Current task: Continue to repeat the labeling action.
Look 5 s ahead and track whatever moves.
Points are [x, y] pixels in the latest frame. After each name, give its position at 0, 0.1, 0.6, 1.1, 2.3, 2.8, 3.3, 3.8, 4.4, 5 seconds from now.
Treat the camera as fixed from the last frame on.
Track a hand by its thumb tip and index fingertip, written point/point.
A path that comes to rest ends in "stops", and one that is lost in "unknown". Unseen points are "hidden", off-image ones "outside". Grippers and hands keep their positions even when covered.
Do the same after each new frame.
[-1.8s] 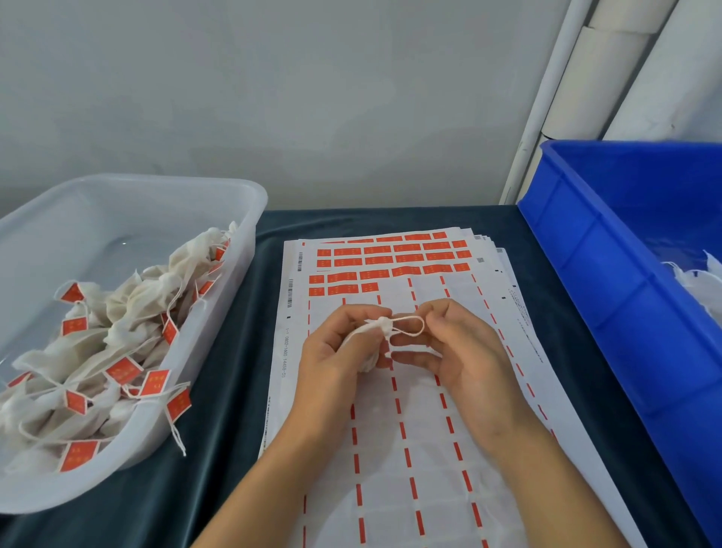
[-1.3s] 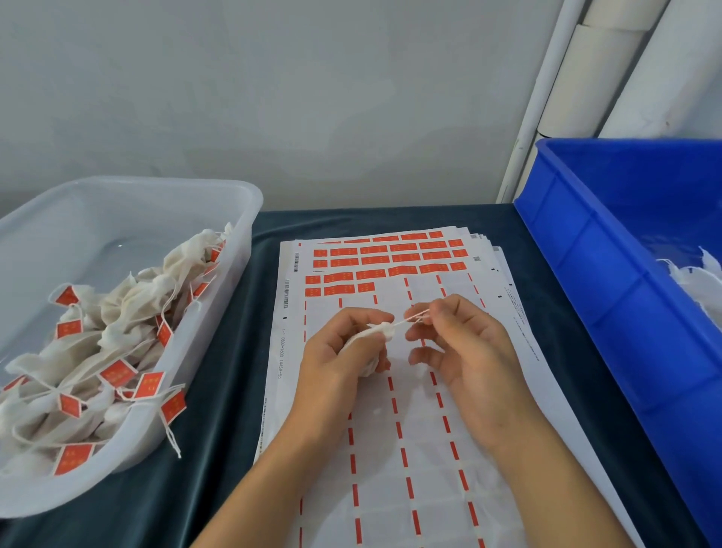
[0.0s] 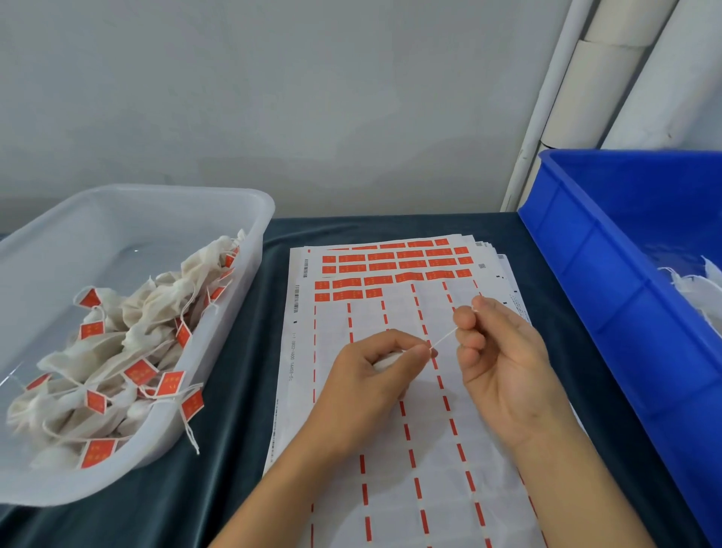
white drawstring pouch: [387, 362] [387, 362] [391, 384] [387, 383] [381, 389] [383, 387] [382, 385] [384, 386] [351, 367] [325, 327]
left hand: [423, 342]/[437, 351] [420, 345]/[434, 357] [402, 332]/[408, 349] [373, 330]/[389, 349] [372, 339]/[376, 363] [370, 342]/[376, 365] [366, 345]/[370, 365] [368, 346]/[373, 368] [327, 331]/[339, 349] [328, 313]/[332, 301]
right hand: [475, 301]/[460, 303] [472, 300]/[455, 305] [455, 303]/[437, 314] [376, 283]/[381, 280] [341, 294]/[367, 280] [334, 295]/[349, 281] [345, 289]/[352, 289] [351, 288]/[353, 280] [305, 306]/[335, 277] [346, 294]/[371, 283]

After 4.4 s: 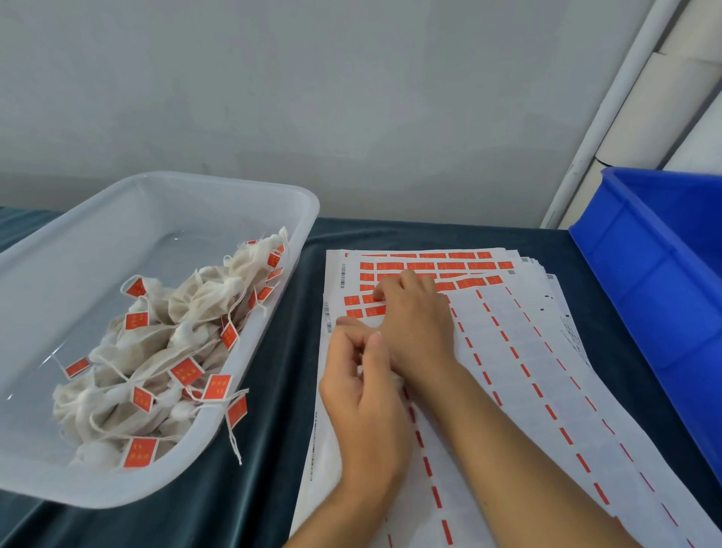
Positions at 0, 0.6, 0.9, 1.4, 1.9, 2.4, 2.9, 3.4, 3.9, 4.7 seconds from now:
white drawstring pouch: [399, 384] [367, 336] [369, 337] [369, 339] [367, 339] [368, 339] [365, 340] [360, 339] [360, 341] [384, 360]
red sticker label: [364, 312] [364, 312] [390, 305] [391, 306] [382, 307] [379, 306] [377, 306] [377, 304] [384, 303] [496, 278]
left hand: [375, 343]/[388, 364] [372, 322]/[374, 309] [379, 330]/[372, 308] [378, 330]/[371, 309] [379, 328]/[373, 309] [380, 327]/[375, 309] [375, 327]/[366, 303] [371, 335]/[353, 306] [366, 336]/[353, 306] [390, 326]/[396, 303]
right hand: [344, 311]/[375, 283] [387, 303]/[412, 292] [393, 301]/[410, 291] [394, 301]/[407, 290] [396, 330]/[409, 310] [393, 330]/[404, 308] [388, 298]/[401, 288] [381, 310]/[393, 296] [397, 291]/[398, 284] [467, 287]/[491, 268]

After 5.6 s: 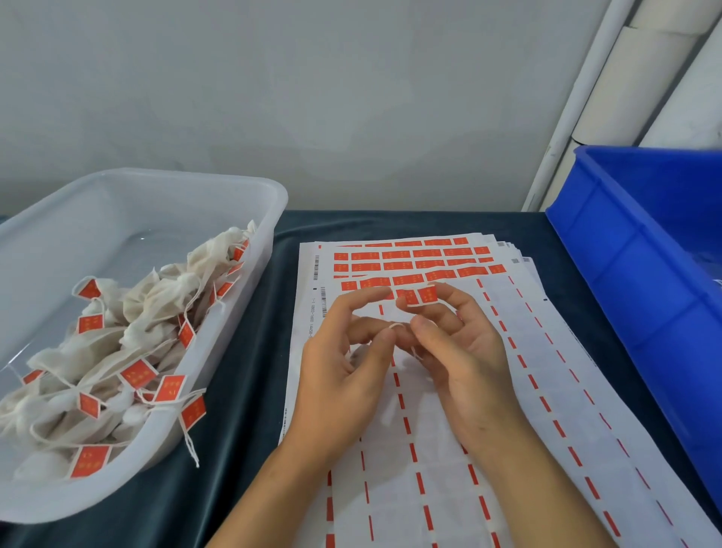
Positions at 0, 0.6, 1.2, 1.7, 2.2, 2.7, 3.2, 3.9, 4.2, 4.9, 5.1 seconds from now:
white drawstring pouch: [361, 357] [364, 356] [379, 395] [377, 389] [384, 389] [387, 389] [388, 390] [392, 391] [389, 390] [380, 389] [383, 390]
red sticker label: [417, 296] [447, 291] [448, 290] [447, 298] [436, 311] [429, 307] [422, 313] [409, 315] [409, 306] [392, 330] [387, 324]
left hand: [393, 326]/[392, 290] [393, 329]/[398, 302] [405, 325]/[416, 343] [379, 308]/[397, 319] [386, 310]/[398, 318] [394, 315]/[407, 315] [394, 317]/[406, 314] [395, 323]/[406, 309] [389, 320]/[399, 313] [376, 315]/[386, 309] [383, 325]/[393, 318]
right hand: [414, 319]/[424, 287] [430, 316]/[444, 281] [439, 299]/[450, 274] [445, 302]/[452, 277] [440, 314]/[426, 298] [439, 315]/[425, 302] [429, 314]/[421, 298] [424, 319]/[419, 311] [428, 323]/[406, 314] [403, 331]/[401, 315] [402, 330]/[403, 321]

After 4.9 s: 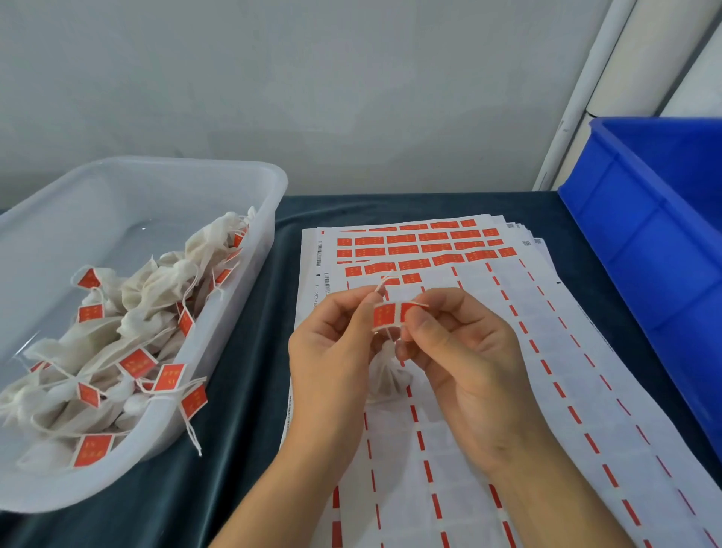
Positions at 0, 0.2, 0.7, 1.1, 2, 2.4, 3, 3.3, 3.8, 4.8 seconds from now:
white drawstring pouch: [386, 375] [389, 376] [398, 376] [399, 376] [402, 380] [403, 380] [403, 384] [400, 369] [400, 370] [386, 358]
red sticker label: [397, 314] [392, 308] [406, 295] [412, 299] [405, 304] [407, 304] [411, 300] [418, 298] [426, 292] [416, 308]
left hand: [380, 300]/[391, 293] [388, 310]/[398, 303] [399, 311]/[416, 306] [397, 312]/[418, 296] [410, 306]/[429, 318] [414, 306]/[432, 317] [419, 312]/[433, 310] [430, 327]/[420, 281] [434, 335]/[439, 323] [413, 314]/[415, 297]
right hand: [409, 315]/[406, 299] [407, 314]/[409, 304] [425, 305]/[426, 296] [424, 302]/[433, 297] [424, 305]/[416, 298] [433, 302]/[422, 296] [431, 301]/[426, 295] [438, 295]/[431, 296] [447, 290]/[438, 292] [427, 303]/[423, 286]

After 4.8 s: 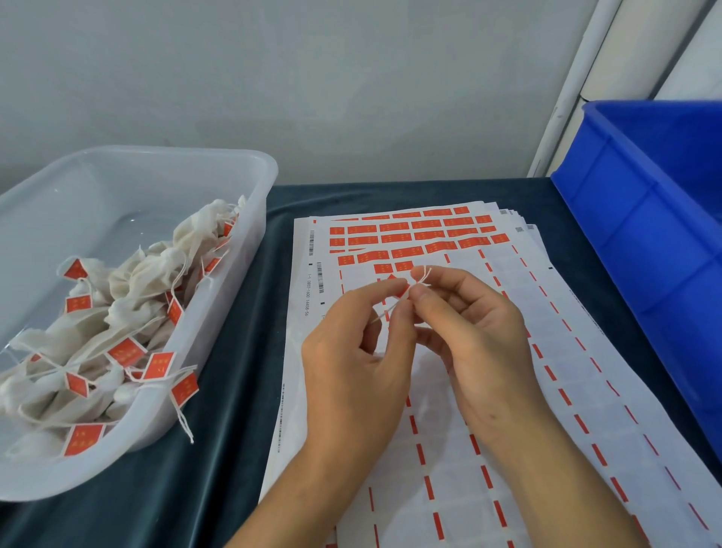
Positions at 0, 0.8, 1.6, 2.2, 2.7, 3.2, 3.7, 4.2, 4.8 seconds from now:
white drawstring pouch: [378, 345] hidden hidden hidden hidden [369, 368] hidden hidden hidden
red sticker label: [407, 294] [396, 297] [406, 305] [407, 305] [408, 305] [399, 301] [402, 309] [404, 311] [410, 318]
left hand: [404, 300]/[406, 283] [400, 296]/[399, 279] [396, 294]/[404, 291] [397, 294]/[405, 293] [396, 296]/[403, 296] [386, 293]/[397, 300] [394, 299]/[403, 308] [394, 299]/[403, 308] [399, 307]/[407, 315]
right hand: [419, 289]/[414, 272] [423, 284]/[411, 280] [423, 283]/[414, 277] [422, 283]/[413, 277] [423, 284]/[415, 279] [403, 305]/[403, 282] [409, 298]/[401, 293] [410, 299]/[401, 297] [413, 294]/[402, 299]

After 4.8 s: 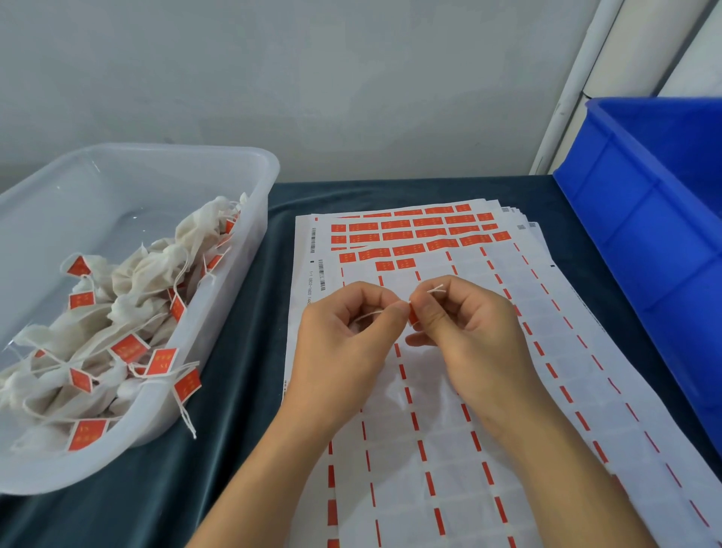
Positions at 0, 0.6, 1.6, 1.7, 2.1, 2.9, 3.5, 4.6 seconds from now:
white drawstring pouch: hidden [379, 365] [379, 353] [371, 350] [303, 327] [64, 337] hidden hidden
red sticker label: [412, 314] [408, 310] [423, 293] [418, 287] hidden hidden hidden hidden
left hand: [401, 303]/[409, 312] [389, 300]/[401, 312] [388, 323]/[385, 324] [387, 328]/[385, 329] [323, 317]/[316, 314] [49, 337]/[52, 332] [329, 308]/[331, 318] [526, 403]/[524, 358]
right hand: [415, 290]/[403, 296] [412, 294]/[399, 293] [436, 275]/[423, 278] [434, 275]/[417, 268] [314, 323]/[296, 289] [72, 373]/[13, 287] [326, 341]/[307, 270] outside

